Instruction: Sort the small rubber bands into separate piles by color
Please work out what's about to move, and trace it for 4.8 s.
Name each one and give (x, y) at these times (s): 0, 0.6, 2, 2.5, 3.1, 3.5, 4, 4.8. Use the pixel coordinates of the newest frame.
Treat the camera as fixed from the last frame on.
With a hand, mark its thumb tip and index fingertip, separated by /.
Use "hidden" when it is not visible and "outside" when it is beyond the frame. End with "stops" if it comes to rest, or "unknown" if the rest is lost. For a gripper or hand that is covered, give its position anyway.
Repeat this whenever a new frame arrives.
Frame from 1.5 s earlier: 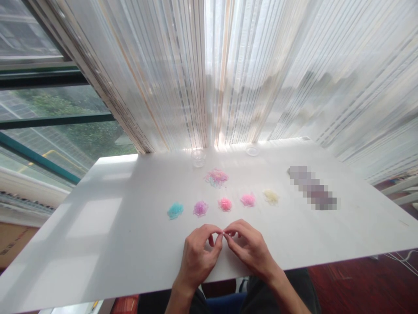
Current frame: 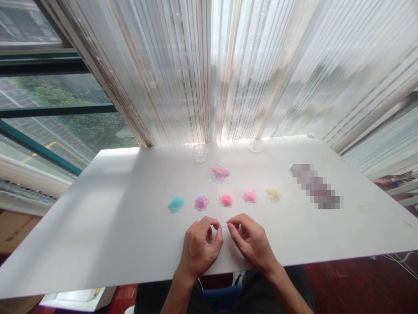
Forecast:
left hand: (217, 228)/(219, 231) (216, 227)/(218, 230) (218, 224)/(220, 222) (219, 225)/(221, 221) (220, 225)/(221, 224) (220, 226)/(222, 226) (220, 225)/(221, 226) (221, 223)/(224, 222)

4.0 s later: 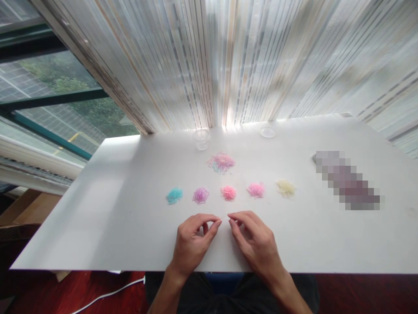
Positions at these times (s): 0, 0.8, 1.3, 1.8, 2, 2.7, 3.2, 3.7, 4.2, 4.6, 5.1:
left hand: (218, 222)/(219, 223) (219, 219)/(223, 219) (219, 221)/(223, 218) (221, 225)/(226, 225) (216, 217)/(223, 214) (226, 162)/(228, 161) (227, 162)/(230, 157) (222, 156)/(226, 158) (217, 163)/(220, 159) (220, 159)/(223, 159) (221, 153)/(223, 154)
right hand: (234, 222)/(228, 217) (236, 221)/(231, 222) (264, 188)/(262, 189) (273, 210)/(267, 207) (268, 215)/(263, 213) (269, 216)/(264, 216) stops

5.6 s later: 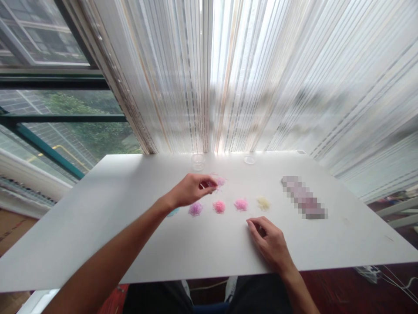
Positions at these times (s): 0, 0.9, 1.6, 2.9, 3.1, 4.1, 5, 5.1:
small clump of mixed pink and purple rubber bands: (212, 186) (216, 235) stops
left hand: (215, 190)/(217, 189) (215, 237)/(219, 234) (204, 242)/(210, 231) (213, 186)/(210, 172) (211, 182)/(211, 172) (212, 234)/(213, 226) (208, 235)/(211, 235) (208, 235)/(211, 235)
right hand: (249, 222)/(246, 225) (235, 201)/(232, 200) (221, 177)/(221, 177) (217, 186)/(216, 176) (221, 178)/(219, 173) (224, 234)/(224, 233) (224, 234)/(217, 232) (223, 234)/(217, 233)

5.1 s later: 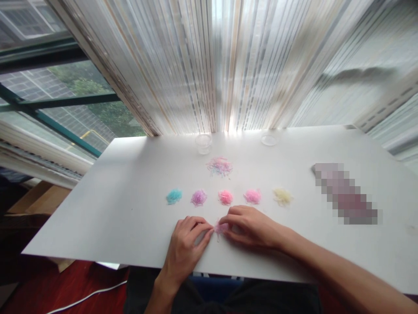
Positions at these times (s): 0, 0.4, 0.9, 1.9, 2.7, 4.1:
left hand: (209, 230)/(213, 230) (209, 222)/(211, 221) (214, 225)/(216, 224) (220, 226)/(222, 225) (221, 229)/(223, 229) (218, 227)/(220, 229)
right hand: (226, 231)/(220, 228) (227, 228)/(220, 226) (226, 228)/(222, 222) (227, 226)/(227, 228) (226, 229)/(227, 228) (230, 224)/(229, 227)

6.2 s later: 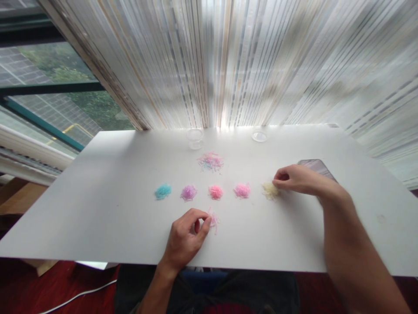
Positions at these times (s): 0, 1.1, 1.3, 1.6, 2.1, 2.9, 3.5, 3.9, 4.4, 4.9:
left hand: (208, 219)/(209, 223) (207, 216)/(208, 215) (205, 216)/(208, 216) (204, 216)/(207, 217) (208, 219)/(209, 219) (219, 188)/(223, 188) (215, 194)/(220, 194) (213, 189)/(217, 187) (213, 189)/(216, 190) (217, 194)/(221, 193)
right hand: (276, 184)/(278, 189) (219, 215)/(214, 215) (219, 215)/(215, 214) (217, 211)/(211, 209) (226, 202)/(224, 203) (232, 189)/(230, 192) (230, 192)/(228, 195) (248, 185)/(247, 188) (251, 187)/(250, 191) (231, 195)/(228, 197)

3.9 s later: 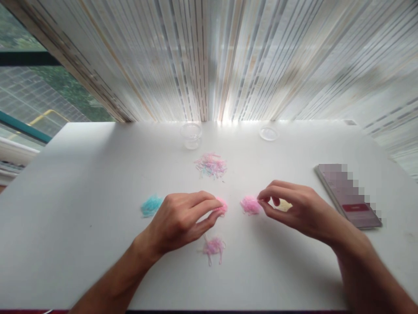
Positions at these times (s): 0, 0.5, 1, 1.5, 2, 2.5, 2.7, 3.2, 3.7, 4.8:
left hand: (217, 211)/(223, 209) (218, 212)/(222, 212) (222, 217)/(228, 216) (211, 203)/(214, 201) (209, 198)/(211, 199) (212, 194)/(212, 195) (215, 197)/(216, 199) (212, 196)/(212, 199) (218, 203)/(220, 197) (215, 206)/(218, 204)
right hand: (262, 203)/(261, 208) (264, 204)/(263, 209) (241, 218)/(237, 221) (241, 216)/(238, 219) (241, 218)/(239, 223) (241, 216)/(236, 217) (239, 215)/(227, 208) (234, 214)/(224, 205) (234, 209)/(223, 202) (234, 212)/(223, 207)

